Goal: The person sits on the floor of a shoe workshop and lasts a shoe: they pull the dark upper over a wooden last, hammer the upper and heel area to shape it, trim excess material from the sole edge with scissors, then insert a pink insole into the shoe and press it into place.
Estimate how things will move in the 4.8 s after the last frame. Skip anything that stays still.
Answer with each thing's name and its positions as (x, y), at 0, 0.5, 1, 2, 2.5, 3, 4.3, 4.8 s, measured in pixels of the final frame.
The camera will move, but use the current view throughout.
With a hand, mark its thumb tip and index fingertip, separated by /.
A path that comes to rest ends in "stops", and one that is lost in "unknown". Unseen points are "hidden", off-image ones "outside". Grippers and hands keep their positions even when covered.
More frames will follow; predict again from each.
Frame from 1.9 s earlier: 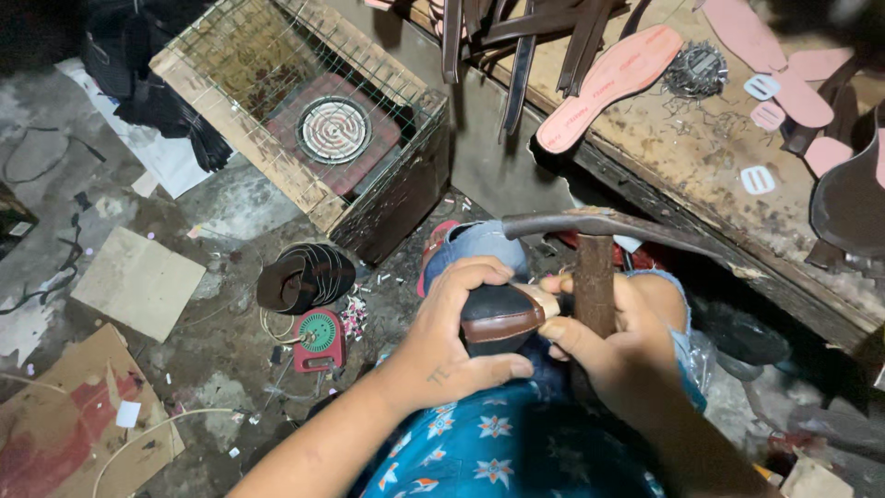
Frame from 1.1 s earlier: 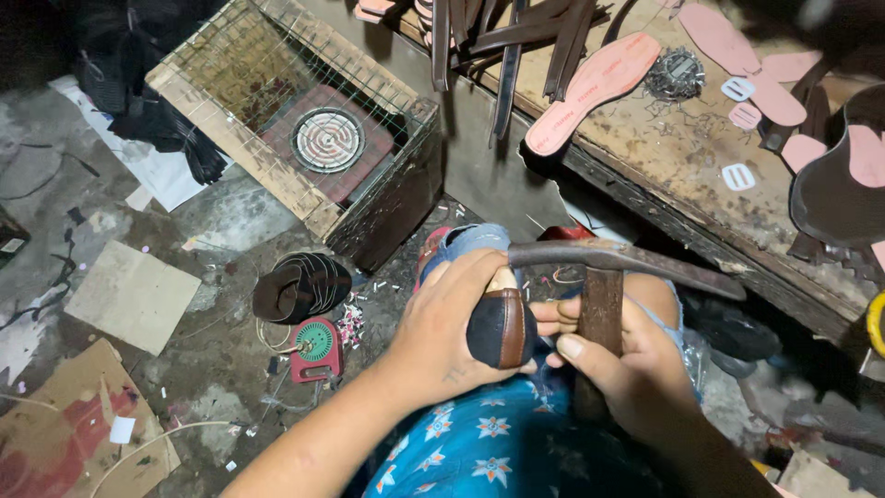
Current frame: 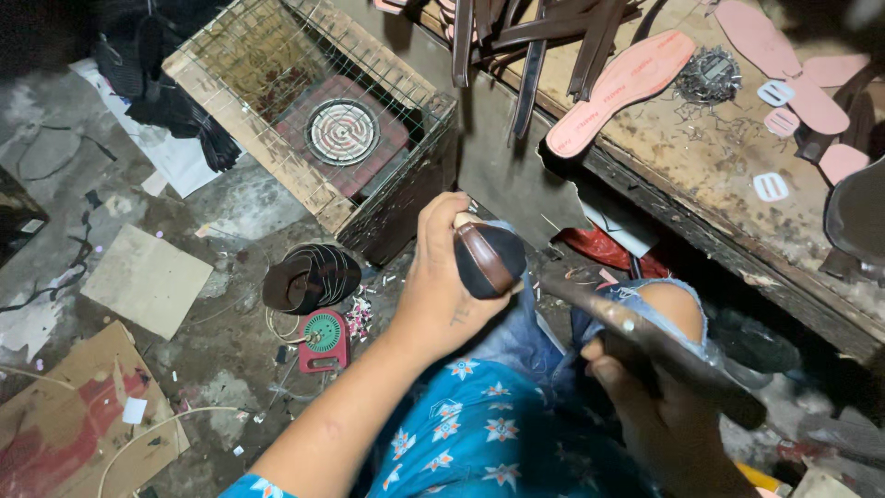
black shoe on wooden last: (487, 259) (523, 285) (483, 260) (452, 274) (547, 275) (515, 301) (477, 263) (478, 266)
wooden-handled cobbler's hammer: (636, 353) (632, 377) (613, 375) (780, 219) (789, 233) stops
gray-handled lasting pincers: hidden hidden hidden hidden hidden hidden (706, 324) (554, 295)
left hand: (515, 287)/(464, 198) (531, 286)/(508, 217) (513, 284)/(453, 206) (393, 286)/(390, 273) (480, 338)/(479, 291) (526, 310)/(533, 264) (442, 176)/(490, 197) (449, 185)/(502, 212)
right hand: (603, 361)/(603, 332) (614, 400)/(600, 347) (572, 371)/(569, 329) (772, 245)/(794, 219) (567, 287)/(576, 243) (574, 389)/(578, 334) (697, 374)/(666, 352) (550, 335)/(548, 320)

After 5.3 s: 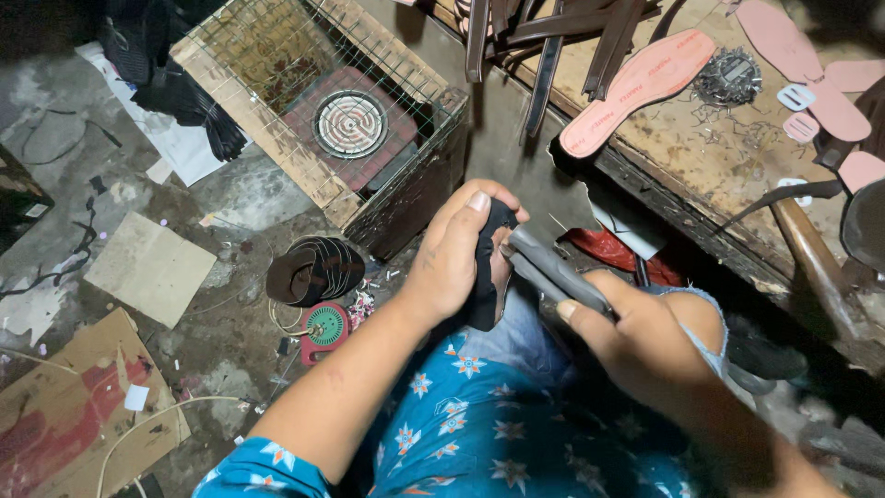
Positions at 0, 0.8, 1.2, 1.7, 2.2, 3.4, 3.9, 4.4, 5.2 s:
black shoe on wooden last: (491, 266) (488, 254) (486, 255) (494, 260) (487, 252) (511, 264) (489, 246) (486, 244) (515, 377)
gray-handled lasting pincers: (564, 279) (526, 264) (540, 264) (561, 264) (537, 251) (669, 179) (711, 135) stops
left hand: (479, 201)/(510, 211) (470, 178)/(508, 190) (467, 179)/(503, 190) (481, 192)/(512, 205) (465, 172)/(497, 180) (531, 271)/(543, 196) (525, 248)/(498, 162) (471, 172)/(457, 149) (477, 290)/(516, 270)
right hand: (567, 313)/(573, 295) (515, 287)/(511, 297) (537, 292)/(538, 286) (571, 289)/(590, 283) (526, 272)/(524, 278) (615, 206)/(619, 196) (710, 157)/(748, 134) (502, 348)/(515, 247) (514, 374)/(501, 300)

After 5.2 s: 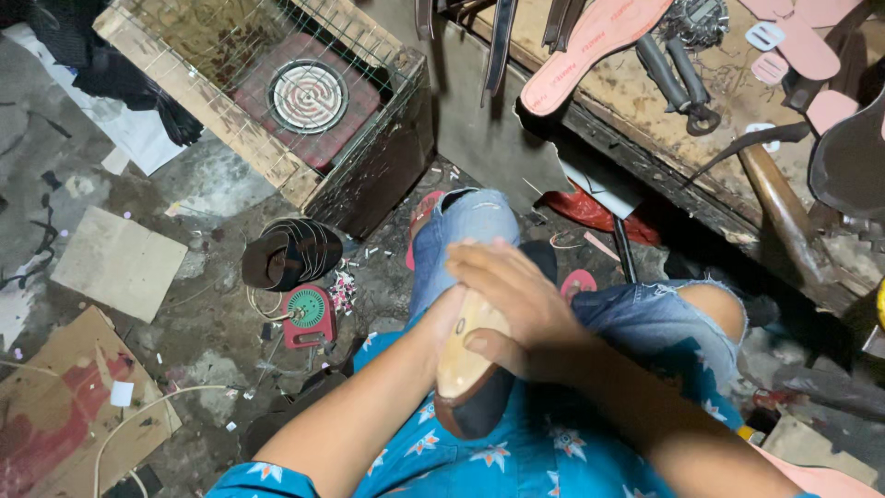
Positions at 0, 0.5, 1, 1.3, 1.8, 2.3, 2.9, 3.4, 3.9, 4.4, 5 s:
black shoe on wooden last: (487, 346) (461, 323) (479, 276) (485, 260) (477, 275) (476, 282) (482, 271) stops
brown-edged leather strap: hidden hidden hidden hidden outside outside outside outside (334, 180) (281, 232) (288, 133)
left hand: (444, 262)/(483, 238) (440, 262)/(452, 253) (465, 232)/(496, 234) (450, 214)/(478, 215) (496, 269)/(445, 212) (486, 288)/(461, 231) (492, 284)/(468, 226) (483, 258)/(447, 194) (361, 201)/(352, 189) (279, 188)/(289, 188) (252, 113)/(272, 115)
right hand: (475, 345)/(460, 271) (420, 283)/(431, 270) (586, 198)/(550, 207) (540, 293)/(498, 288) (492, 353)/(476, 316) (541, 65)/(564, 30) (572, 37)/(585, 2) (557, 98)/(546, 83) (549, 238)/(549, 216) (684, 275)/(688, 277) (665, 280)/(670, 283)

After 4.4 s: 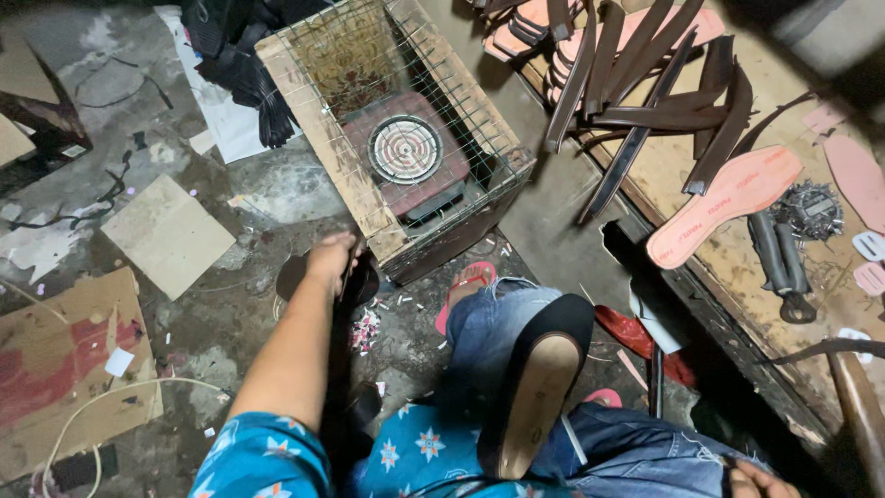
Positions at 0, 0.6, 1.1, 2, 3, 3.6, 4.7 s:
black shoe on wooden last: (536, 387) (536, 387) (536, 387) (536, 387) (536, 387) (536, 387) (591, 422)
brown-edged leather strap: (346, 270) (385, 183) (389, 186) (352, 164) (253, 233) (588, 385) (591, 440)
left hand: (357, 228)/(366, 230) (360, 156)/(376, 162) (363, 158)/(380, 160) (331, 146)/(361, 149) (257, 219)/(266, 222) (488, 371)/(476, 383) (529, 410)/(534, 414)
right hand: (733, 446)/(736, 449) (710, 444)/(715, 449) (709, 449)/(715, 457) (707, 458)/(711, 454) (665, 420)/(668, 406) (675, 393)/(665, 380) (625, 471)/(595, 456)

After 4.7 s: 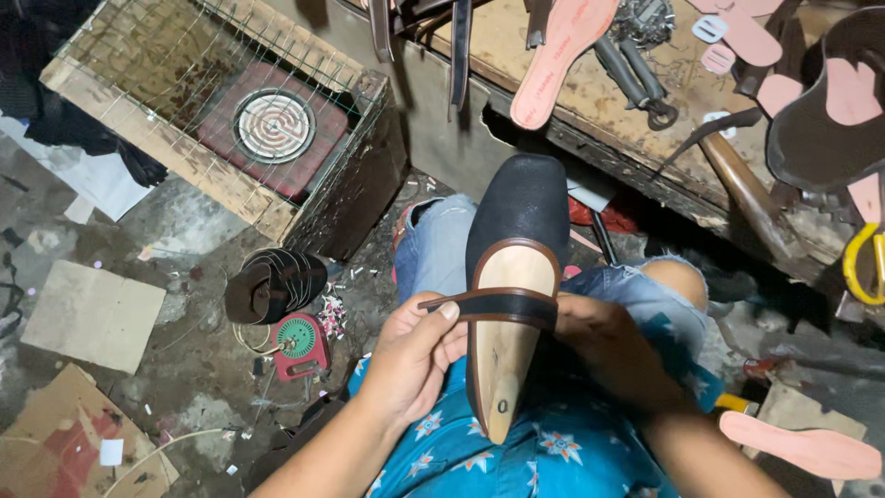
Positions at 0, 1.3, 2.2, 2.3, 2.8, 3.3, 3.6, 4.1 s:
black shoe on wooden last: (512, 293) (542, 312) (567, 265) (564, 273) (552, 279) (549, 276) (547, 272) (555, 266)
brown-edged leather strap: (505, 306) (532, 331) (535, 285) (536, 280) (537, 256) stops
left hand: (449, 307)/(455, 309) (483, 318)/(539, 323) (527, 306)/(535, 217) (526, 310)/(539, 227) (527, 314)/(531, 236) (525, 308)/(530, 248) (524, 304)/(526, 248) (529, 299)/(522, 265)
right hand: (552, 320)/(530, 320) (568, 338)/(546, 321) (578, 335)/(575, 324) (581, 300)/(577, 290) (555, 260)/(542, 251) (560, 268)/(544, 253) (561, 269)/(543, 253) (564, 294)/(535, 262)

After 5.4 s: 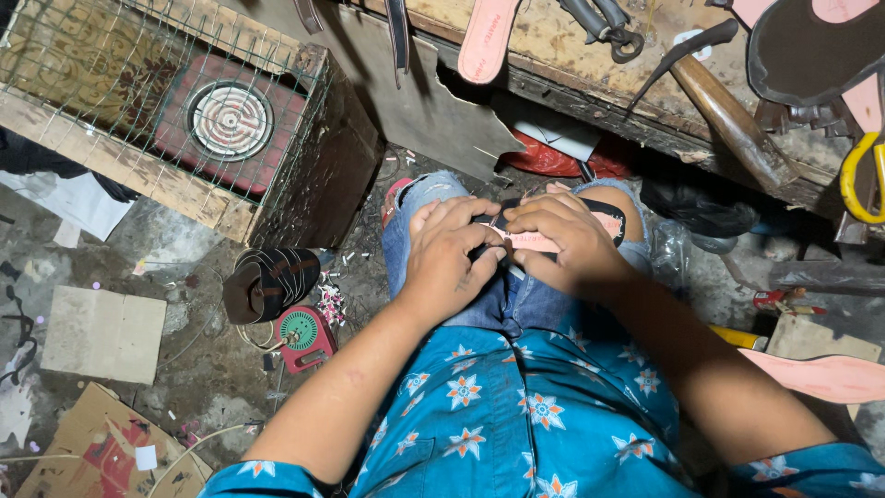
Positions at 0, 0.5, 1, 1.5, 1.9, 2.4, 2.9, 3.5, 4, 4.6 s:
yellow-handled scissors: (871, 149) (871, 149) (871, 149) (871, 149) outside outside (607, 254) (554, 244) (562, 244) (570, 250)
left hand: (498, 257)/(495, 247) (495, 267)/(484, 214) (490, 247)/(489, 214) (487, 241)/(490, 209) (495, 254)/(500, 211) (495, 246)/(497, 221) (494, 247)/(501, 216) (497, 249)/(505, 222) (497, 249)/(478, 168) (493, 244)/(447, 192)
right hand: (524, 258)/(515, 233) (515, 264)/(513, 240) (506, 249)/(511, 229) (821, 144)/(849, 128) (846, 149)/outside (829, 258)/(836, 232) (605, 280)/(630, 230) (556, 274)/(592, 242) (561, 266)/(593, 236) (550, 271)/(586, 225)

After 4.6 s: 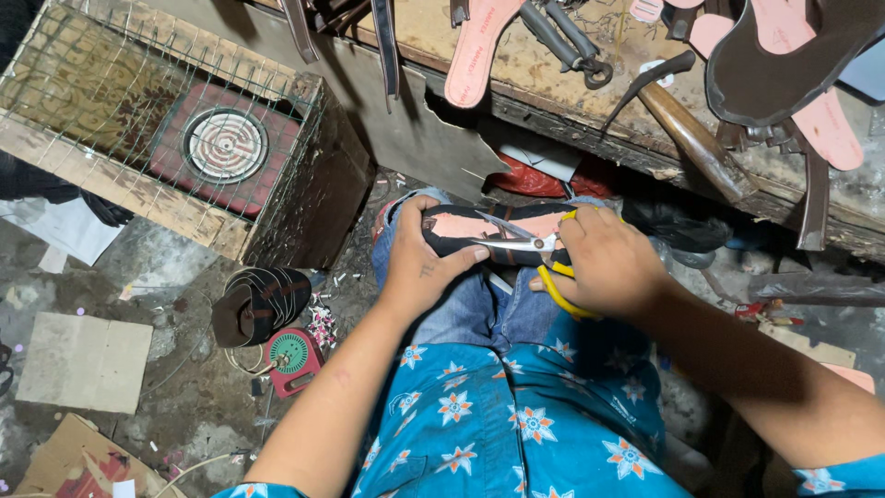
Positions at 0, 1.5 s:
black shoe on wooden last: (505, 234) (420, 285)
brown-edged leather strap: (501, 238) (400, 276)
yellow-handled scissors: (549, 246) (459, 286)
left hand: (481, 255)/(437, 207) (357, 210)/(375, 203)
right hand: (536, 280)/(568, 236) (485, 309)/(490, 273)

